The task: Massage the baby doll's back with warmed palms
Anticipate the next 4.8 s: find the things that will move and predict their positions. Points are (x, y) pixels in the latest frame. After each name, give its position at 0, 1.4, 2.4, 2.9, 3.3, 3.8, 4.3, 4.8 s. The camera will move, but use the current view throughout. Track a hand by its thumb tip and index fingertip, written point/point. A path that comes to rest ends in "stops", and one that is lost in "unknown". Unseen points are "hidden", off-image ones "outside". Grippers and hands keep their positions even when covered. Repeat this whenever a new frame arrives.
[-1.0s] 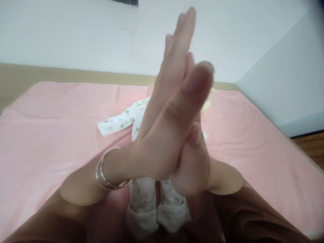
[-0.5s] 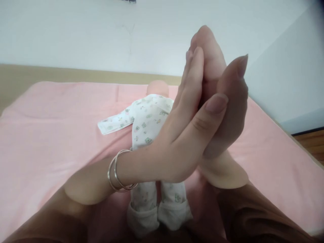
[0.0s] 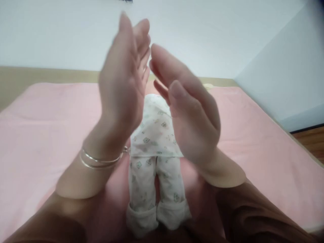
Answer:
left hand: (92, 21)/(149, 27) (145, 104)/(151, 101) (144, 106)/(148, 102) (144, 105)/(148, 102) (145, 105)/(149, 102) (148, 106)/(151, 102) (150, 108)/(150, 102) (147, 105)/(149, 102)
right hand: (175, 85)/(144, 52) (155, 104)/(150, 95) (149, 122)/(148, 109) (152, 115)/(154, 104) (158, 106)/(160, 97) (156, 107)/(160, 97) (159, 105)/(161, 102) (155, 112)/(157, 101)

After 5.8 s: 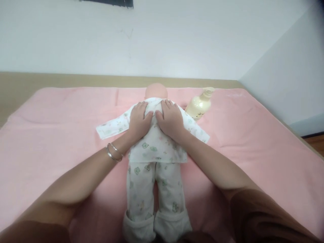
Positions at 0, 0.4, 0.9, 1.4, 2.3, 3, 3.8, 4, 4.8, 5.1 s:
left hand: (150, 112)/(149, 104) (147, 111)/(150, 106) (146, 118)/(152, 106) (146, 112)/(146, 105) (152, 116)/(153, 108) (149, 113)/(150, 105) (151, 114)/(153, 109) (149, 111)/(151, 111) (151, 115)/(152, 111) (150, 114)/(152, 110)
right hand: (159, 111)/(162, 102) (159, 112)/(160, 104) (155, 112)/(161, 100) (155, 118)/(157, 104) (157, 113)/(162, 102) (155, 114)/(159, 103) (156, 115)/(159, 105) (156, 119)/(158, 109) (158, 115)/(160, 110) (156, 118)/(160, 108)

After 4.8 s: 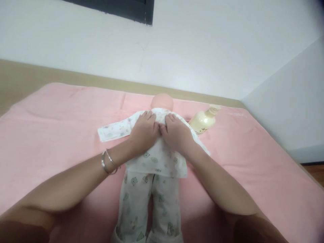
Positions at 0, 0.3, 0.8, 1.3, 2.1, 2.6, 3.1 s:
left hand: (156, 123)/(156, 119) (155, 122)/(157, 118) (157, 127)/(158, 118) (155, 121)/(152, 113) (149, 118)/(154, 114) (149, 117)/(155, 114) (146, 115)/(150, 113)
right hand: (162, 123)/(165, 119) (160, 127)/(165, 117) (163, 122)/(167, 113) (162, 122)/(166, 113) (159, 126)/(157, 114) (159, 128)/(155, 115) (163, 124)/(158, 114)

